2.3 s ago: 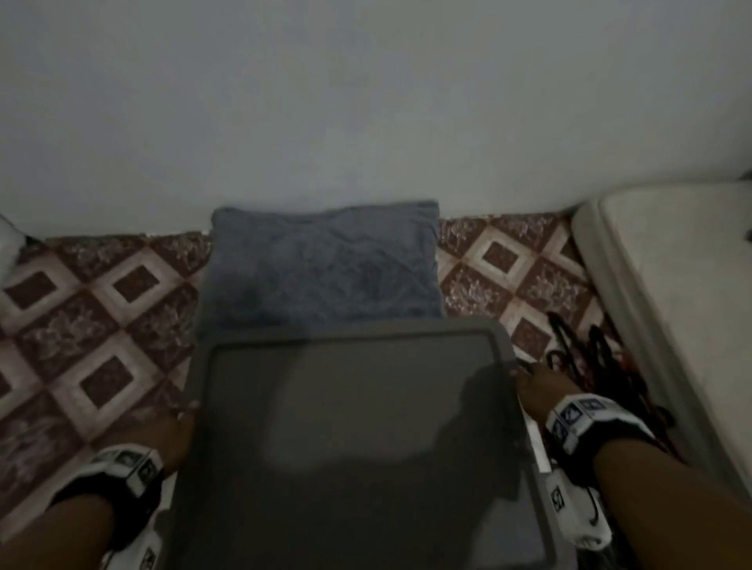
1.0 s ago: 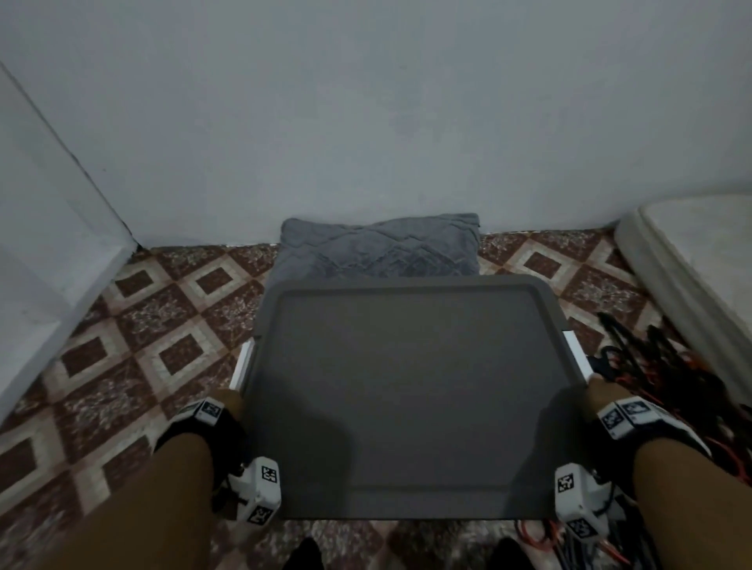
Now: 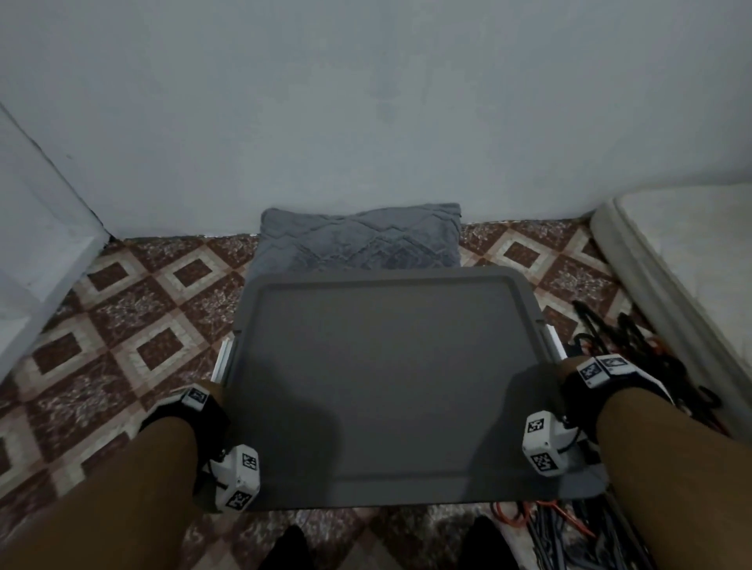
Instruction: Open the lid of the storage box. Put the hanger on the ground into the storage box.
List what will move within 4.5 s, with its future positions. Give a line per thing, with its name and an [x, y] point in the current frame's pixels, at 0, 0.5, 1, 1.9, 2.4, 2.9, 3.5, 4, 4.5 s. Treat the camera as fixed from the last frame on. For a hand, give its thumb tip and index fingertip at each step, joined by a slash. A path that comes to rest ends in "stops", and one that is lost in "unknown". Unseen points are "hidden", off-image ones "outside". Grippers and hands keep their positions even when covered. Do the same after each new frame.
dark grey box lid: [388, 378] [389, 379] [386, 379] [380, 246] [376, 258] [390, 260] stops
left hand: [217, 411]/[211, 391] [242, 363]/[218, 361] [216, 405]/[209, 396] [264, 221]/[258, 250] unknown
right hand: [534, 372]/[554, 363] [538, 352]/[544, 360] [575, 391]/[585, 385] [500, 213]/[513, 244] [509, 214]/[530, 230] outside outside outside outside

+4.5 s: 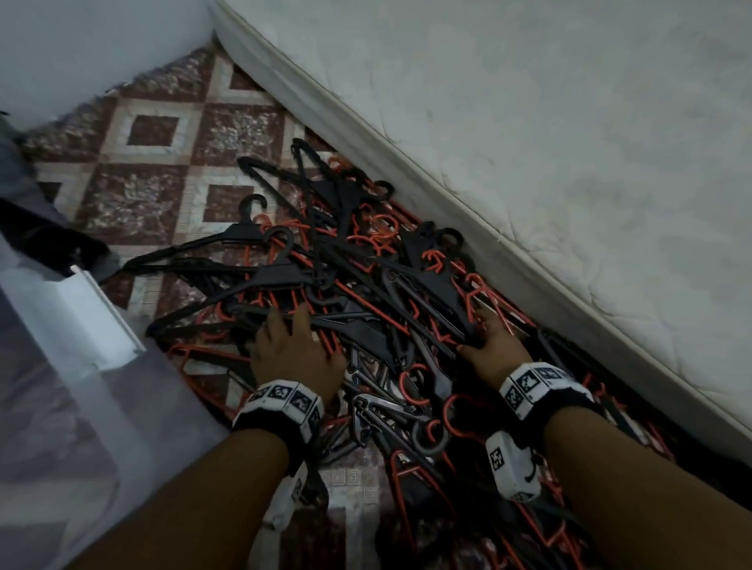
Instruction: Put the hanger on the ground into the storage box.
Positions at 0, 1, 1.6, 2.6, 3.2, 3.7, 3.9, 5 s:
black plastic hanger: hidden hidden hidden [85, 431] hidden outside outside outside
black plastic hanger: [429, 294] [393, 299] [378, 258] outside hidden outside outside [15, 480]
red plastic hanger: hidden hidden [454, 293] [357, 265] hidden outside outside outside
red plastic hanger: hidden hidden hidden [447, 190] hidden outside outside [17, 527]
left hand: [338, 353]/[302, 309] [406, 344]/[389, 348] [402, 338]/[389, 334] outside/[76, 77] unknown
right hand: [457, 345]/[472, 310] [413, 348]/[421, 341] [407, 334]/[400, 298] unknown

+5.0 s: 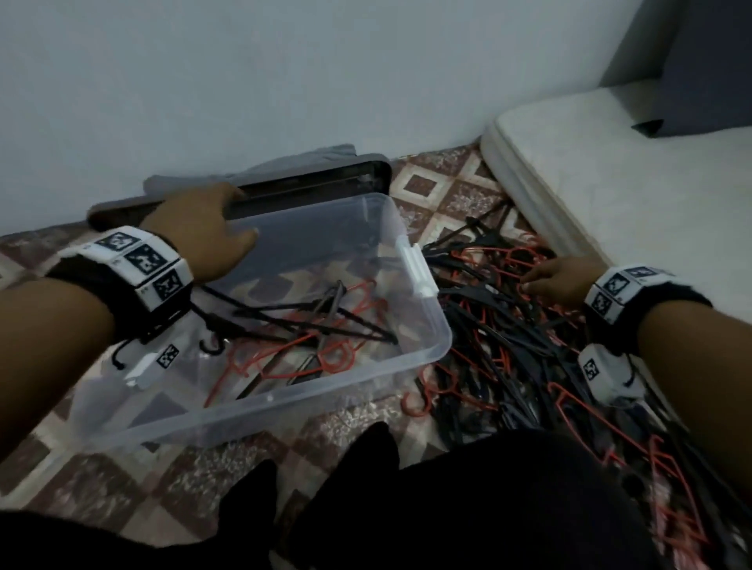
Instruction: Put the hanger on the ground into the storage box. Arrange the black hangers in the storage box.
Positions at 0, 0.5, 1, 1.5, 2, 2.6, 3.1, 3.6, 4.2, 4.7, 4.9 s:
black plastic hanger: [235, 320] [235, 320] [235, 320] [235, 320] [235, 320] [235, 320] [230, 329] [140, 281] [239, 254] [281, 251] [291, 238]
black plastic hanger: hidden [504, 330] [536, 315] [603, 258] [561, 295] hidden hidden hidden hidden hidden hidden
left hand: [258, 231]/[240, 196] [454, 279]/[450, 258] [267, 244]/[259, 229] [218, 225]/[213, 209] [229, 273]/[223, 258] [180, 279]/[174, 273] [183, 304]/[192, 298] [93, 234]/[58, 222] [163, 249]/[151, 263] [142, 301]/[141, 307] [215, 333]/[206, 338]
right hand: [520, 284]/[522, 287] [493, 360]/[503, 361] [529, 333]/[533, 335] [635, 274]/[624, 262] [565, 329]/[564, 317] [292, 165]/[304, 162] [261, 239]/[273, 232] [244, 248]/[256, 240] [275, 285]/[282, 262] [310, 211]/[311, 216] [306, 208]/[319, 222]

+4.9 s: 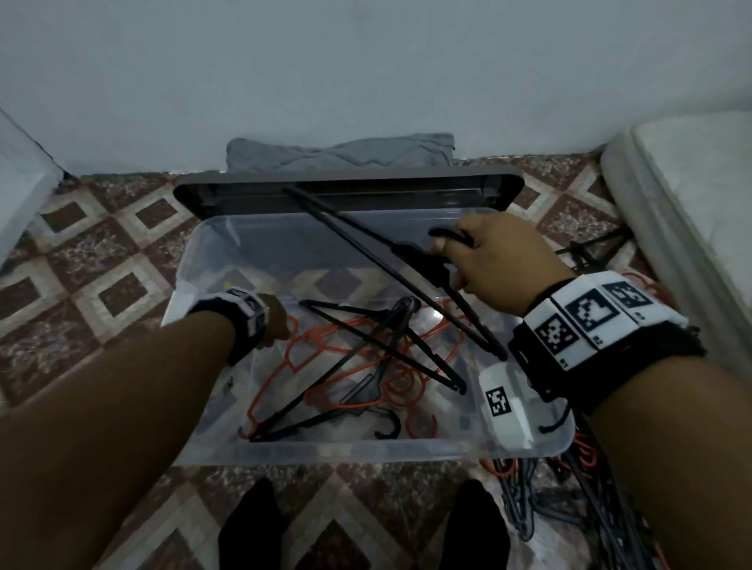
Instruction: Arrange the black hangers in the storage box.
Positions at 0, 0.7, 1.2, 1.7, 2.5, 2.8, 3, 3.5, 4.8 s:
black plastic hanger: [405, 264] [413, 255] [440, 235] [435, 267] [411, 304] [410, 319] [418, 298] [449, 267] [404, 284]
black plastic hanger: [358, 347] [343, 342] [283, 312] [333, 238] [344, 330] [357, 336] [342, 327] [319, 311] [390, 301]
black plastic hanger: [364, 394] [386, 323] [335, 414] [346, 409] stops
left hand: [282, 333]/[272, 335] [343, 338]/[336, 339] [264, 297]/[282, 292] [260, 231]/[284, 245] [370, 286]/[348, 263] [361, 277]/[352, 264] [330, 270]/[321, 268] [293, 241]/[285, 240] [310, 322]/[302, 329]
right hand: [438, 236]/[446, 254] [429, 191]/[434, 223] [488, 174]/[483, 189] [504, 187]/[487, 209] [363, 268]/[349, 245] [362, 266]/[358, 257] [401, 226]/[390, 236] [469, 199]/[457, 184] [403, 250]/[380, 224]

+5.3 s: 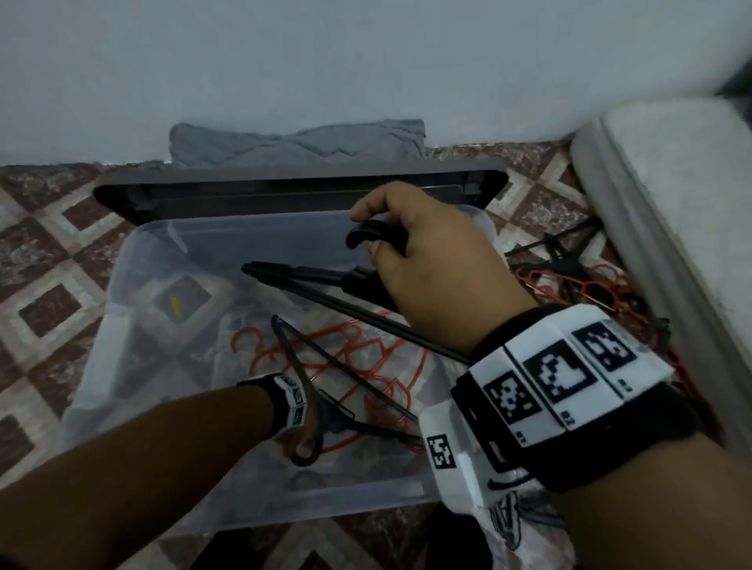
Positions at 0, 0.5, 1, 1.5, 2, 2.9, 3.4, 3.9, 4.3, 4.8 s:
black plastic hanger: [364, 294] [354, 271] [363, 351] [327, 392] [318, 325] [290, 276] [279, 287] [270, 296] [277, 322] [281, 342]
black plastic hanger: [362, 300] [351, 278] [357, 356] [325, 392] [319, 325] [295, 278] [283, 289] [275, 297] [278, 323] [283, 344]
black plastic hanger: [336, 414] [345, 386] [270, 414] [314, 408] [312, 336] [293, 284] [283, 292] [276, 300] [279, 325] [284, 346]
red plastic hanger: [300, 358] [300, 358] [300, 358] [300, 358] [300, 358] [300, 358] [274, 377] [306, 424] [324, 424] [325, 427]
red plastic hanger: [382, 405] [382, 405] [382, 405] [382, 405] [382, 405] [382, 405] [382, 405] [340, 419] [364, 427] [366, 430]
right hand: [376, 242]/[353, 216] [376, 228]/[359, 201] [331, 274]/[305, 244] [320, 317]/[282, 280] [334, 253]/[271, 193] [333, 274]/[325, 243] [319, 365]/[318, 327] [327, 380]/[327, 371] [360, 406]/[363, 402] [339, 384]/[341, 376]

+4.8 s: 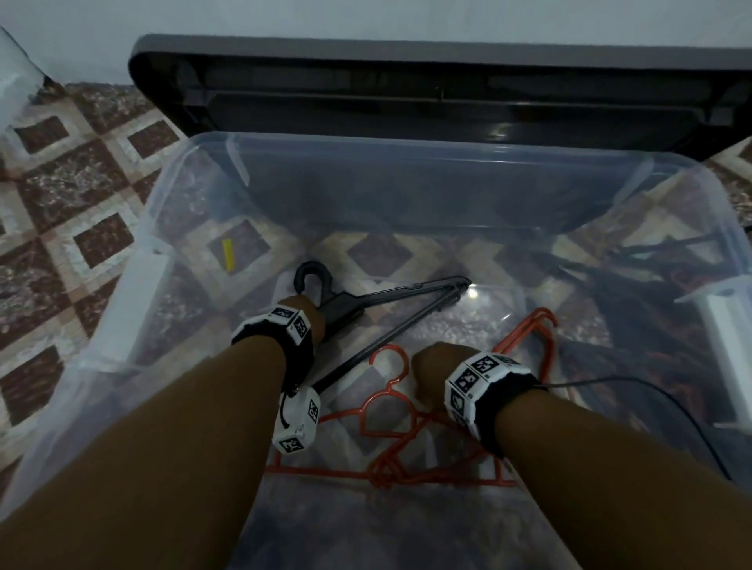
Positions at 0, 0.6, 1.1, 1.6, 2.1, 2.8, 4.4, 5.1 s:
black plastic hanger: [347, 317] [338, 313] [341, 339] stops
black plastic hanger: [348, 320] [340, 316] [343, 341] stops
black plastic hanger: [349, 322] [342, 318] [345, 343] stops
red plastic hanger: [388, 433] [384, 429] [396, 435] outside hidden hidden hidden hidden
red plastic hanger: [452, 452] [452, 452] [450, 453] [531, 520] outside [458, 359] [561, 421] outside
left hand: [314, 324]/[299, 303] [338, 369]/[341, 352] [340, 374]/[331, 363] [351, 311]/[320, 302] [258, 368]/[290, 151] [481, 346]/[442, 303] [189, 112]/[216, 140] [411, 409]/[391, 399]
right hand: [417, 385]/[418, 374] [407, 350]/[405, 346] [404, 364]/[416, 358] [447, 388]/[448, 381] outside unknown

